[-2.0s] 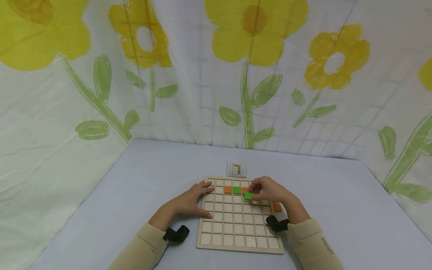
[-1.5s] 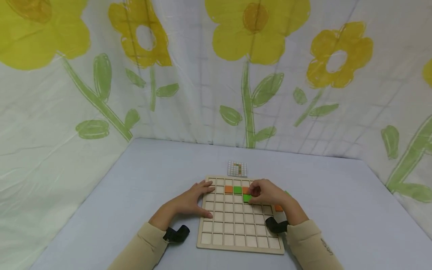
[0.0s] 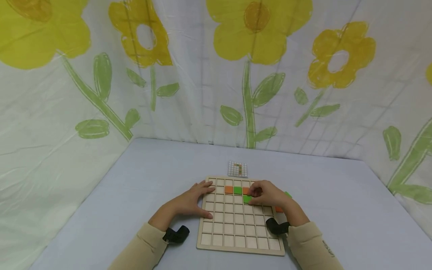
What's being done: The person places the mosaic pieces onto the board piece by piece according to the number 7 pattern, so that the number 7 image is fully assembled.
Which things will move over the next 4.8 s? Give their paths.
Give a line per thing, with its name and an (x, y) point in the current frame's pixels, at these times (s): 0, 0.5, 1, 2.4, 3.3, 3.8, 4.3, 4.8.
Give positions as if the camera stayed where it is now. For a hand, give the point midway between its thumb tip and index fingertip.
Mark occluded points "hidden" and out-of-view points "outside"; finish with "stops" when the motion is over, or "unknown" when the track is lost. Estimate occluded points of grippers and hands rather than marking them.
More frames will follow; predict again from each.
orange square mosaic tile: (279, 209) (279, 209) (279, 209) (279, 208) (271, 202) (260, 203) (253, 205) (249, 207)
right hand: (245, 200) (252, 196) (270, 197) (278, 209) (270, 204) (258, 204) (249, 206) (245, 209)

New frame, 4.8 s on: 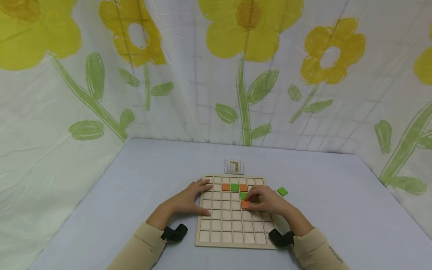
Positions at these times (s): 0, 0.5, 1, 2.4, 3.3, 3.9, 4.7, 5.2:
green square mosaic tile: (282, 191) (282, 191) (282, 191) (282, 191) (283, 194) (276, 194) (255, 207) (250, 213)
right hand: (242, 206) (242, 205) (240, 205) (279, 191) (282, 195) (274, 195) (252, 209) (248, 215)

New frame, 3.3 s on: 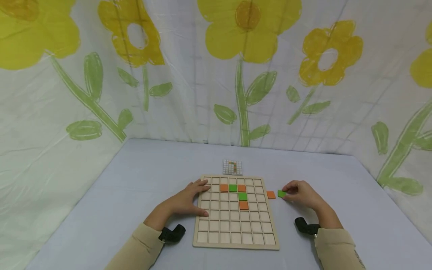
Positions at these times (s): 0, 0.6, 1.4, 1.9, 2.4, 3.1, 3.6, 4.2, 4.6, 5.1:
green square mosaic tile: (281, 194) (274, 194) (253, 208) (248, 214) (247, 214) stops
right hand: (280, 196) (272, 195) (251, 210) (246, 216) (244, 216) (242, 217) (252, 203) (269, 196) stops

